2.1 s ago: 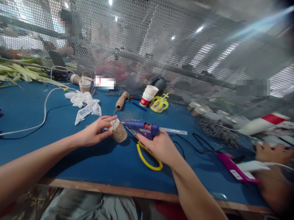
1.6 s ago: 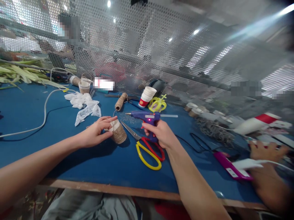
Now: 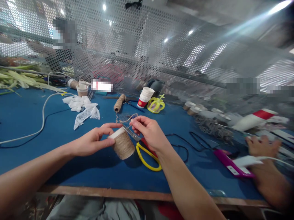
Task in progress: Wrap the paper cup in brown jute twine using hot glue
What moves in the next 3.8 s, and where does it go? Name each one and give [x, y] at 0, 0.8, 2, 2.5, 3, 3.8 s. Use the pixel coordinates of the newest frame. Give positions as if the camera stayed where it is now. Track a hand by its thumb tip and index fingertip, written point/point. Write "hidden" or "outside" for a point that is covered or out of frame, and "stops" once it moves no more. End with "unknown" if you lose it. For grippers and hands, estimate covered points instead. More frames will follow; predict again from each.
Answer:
twine-wrapped paper cup: [122, 144] [124, 145] [118, 144] [119, 144] [117, 144] [116, 143]
strand of brown jute twine: [129, 125] [127, 123] [124, 127] [122, 126] [119, 125] [118, 126]
left hand: [115, 140]/[114, 144] [115, 140]/[116, 146] [117, 143]/[116, 143] [116, 146]/[118, 142] [117, 141]/[112, 141] [117, 140]/[115, 139]
right hand: [130, 120]/[131, 124] [126, 124]/[128, 129] [127, 124]/[127, 128] [125, 125]/[125, 130] [121, 129]/[122, 133] [121, 129]/[120, 131]

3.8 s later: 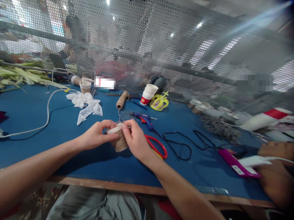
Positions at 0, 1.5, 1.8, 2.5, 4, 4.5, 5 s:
twine-wrapped paper cup: [119, 139] [127, 146] [125, 138] [120, 131] stops
blue hot glue gun: [145, 119] hidden [143, 118] [147, 119] [139, 132] [139, 134] [139, 135]
strand of brown jute twine: [121, 121] [110, 117] [113, 115] stops
left hand: [119, 135]/[117, 134] [120, 145]/[117, 149] [119, 136]/[115, 140] [117, 130]/[115, 133] stops
right hand: [123, 125]/[123, 128] [114, 112]/[118, 118] [141, 118]/[142, 118] [138, 127]/[137, 127] [136, 136]/[134, 138] [136, 137]/[134, 140] [134, 139]/[137, 141]

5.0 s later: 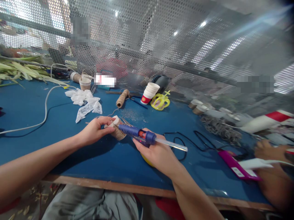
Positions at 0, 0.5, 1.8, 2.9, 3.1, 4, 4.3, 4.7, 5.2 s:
blue hot glue gun: [139, 134] [139, 134] [146, 131] [146, 128] [146, 131] [145, 126] [145, 126] [147, 127] [145, 130]
right hand: [134, 138]/[137, 141] [136, 137]/[135, 139] [139, 137]/[140, 143] [141, 134]/[140, 140] [141, 136]/[138, 139] [140, 131]/[144, 140] [139, 132]/[145, 141] [140, 133]/[144, 141] [139, 137]/[138, 141]

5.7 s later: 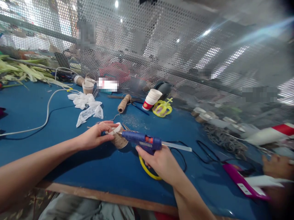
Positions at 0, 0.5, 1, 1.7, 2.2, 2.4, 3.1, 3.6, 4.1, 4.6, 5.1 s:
twine-wrapped paper cup: [119, 137] [120, 137] [120, 138] [121, 143] [122, 143] [122, 147] [122, 150] [121, 150] [120, 152] [121, 155] [120, 155]
blue hot glue gun: [144, 141] [144, 134] [153, 120] [145, 124] stops
strand of brown jute twine: [114, 118] [114, 118] [114, 118] [114, 118] [128, 127] [129, 132] [128, 132] [128, 130] [128, 129] [132, 131] [134, 135]
left hand: [115, 136]/[112, 138] [115, 137]/[110, 140] [114, 138]/[109, 140] [117, 142]/[114, 144] [117, 140]/[113, 144] [117, 143]/[114, 147] [115, 144]/[112, 147] [113, 142]/[111, 146] [110, 144]/[112, 147] stops
right hand: [138, 146]/[135, 149] [138, 140]/[144, 151] [147, 125]/[148, 129] [117, 128]/[119, 126] [130, 124]/[131, 128] [132, 127]/[133, 130] [132, 130]/[133, 135] [131, 131]/[131, 135] [130, 132]/[132, 137] [134, 134]/[137, 138] [134, 140]/[141, 143]

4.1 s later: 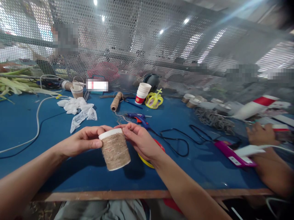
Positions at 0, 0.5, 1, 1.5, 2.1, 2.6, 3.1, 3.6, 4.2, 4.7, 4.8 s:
twine-wrapped paper cup: [115, 150] [115, 152] [115, 152] [115, 144] [112, 145] [112, 144] [112, 145] [120, 156] [118, 142] [114, 136] [113, 135]
strand of brown jute twine: [123, 126] [126, 128] [128, 130] [122, 129] [116, 129] [117, 130] [121, 125] [109, 134] [107, 125] [106, 122] [106, 123]
left hand: [103, 143]/[106, 146] [100, 143]/[105, 146] [102, 143]/[107, 145] [113, 144]/[113, 136] [114, 141]/[110, 142] [114, 141]/[110, 141] [112, 141]/[108, 144] [113, 151]/[108, 152] [113, 139]/[106, 141] [112, 133]/[105, 136] [111, 131]/[105, 135]
right hand: [122, 128]/[125, 133] [125, 129]/[130, 133] [126, 135]/[134, 137] [120, 135]/[124, 138] [115, 135]/[118, 139] [117, 136]/[119, 138] [120, 122]/[122, 124] [91, 128]/[98, 130] [141, 123]/[141, 121] [136, 128]/[134, 126] [134, 131]/[133, 131]

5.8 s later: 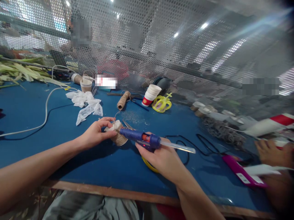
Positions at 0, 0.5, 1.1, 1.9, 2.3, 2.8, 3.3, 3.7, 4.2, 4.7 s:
blue hot glue gun: [142, 138] [144, 137] [144, 138] [145, 136] [147, 136] [145, 137] [145, 137] [147, 136] [143, 139] [148, 133]
left hand: [117, 132]/[112, 133] [117, 133]/[111, 133] [118, 134]/[112, 133] [118, 136]/[112, 134] [118, 137]/[112, 135] [118, 136]/[112, 134] [118, 137]/[112, 134] stops
right hand: [138, 141]/[139, 144] [139, 142]/[138, 145] [140, 141]/[138, 144] [141, 140]/[141, 145] [144, 139]/[140, 143] [143, 139]/[140, 144] [142, 140]/[138, 144] [144, 140]/[138, 143] [140, 142]/[138, 146] [144, 139]/[139, 139]

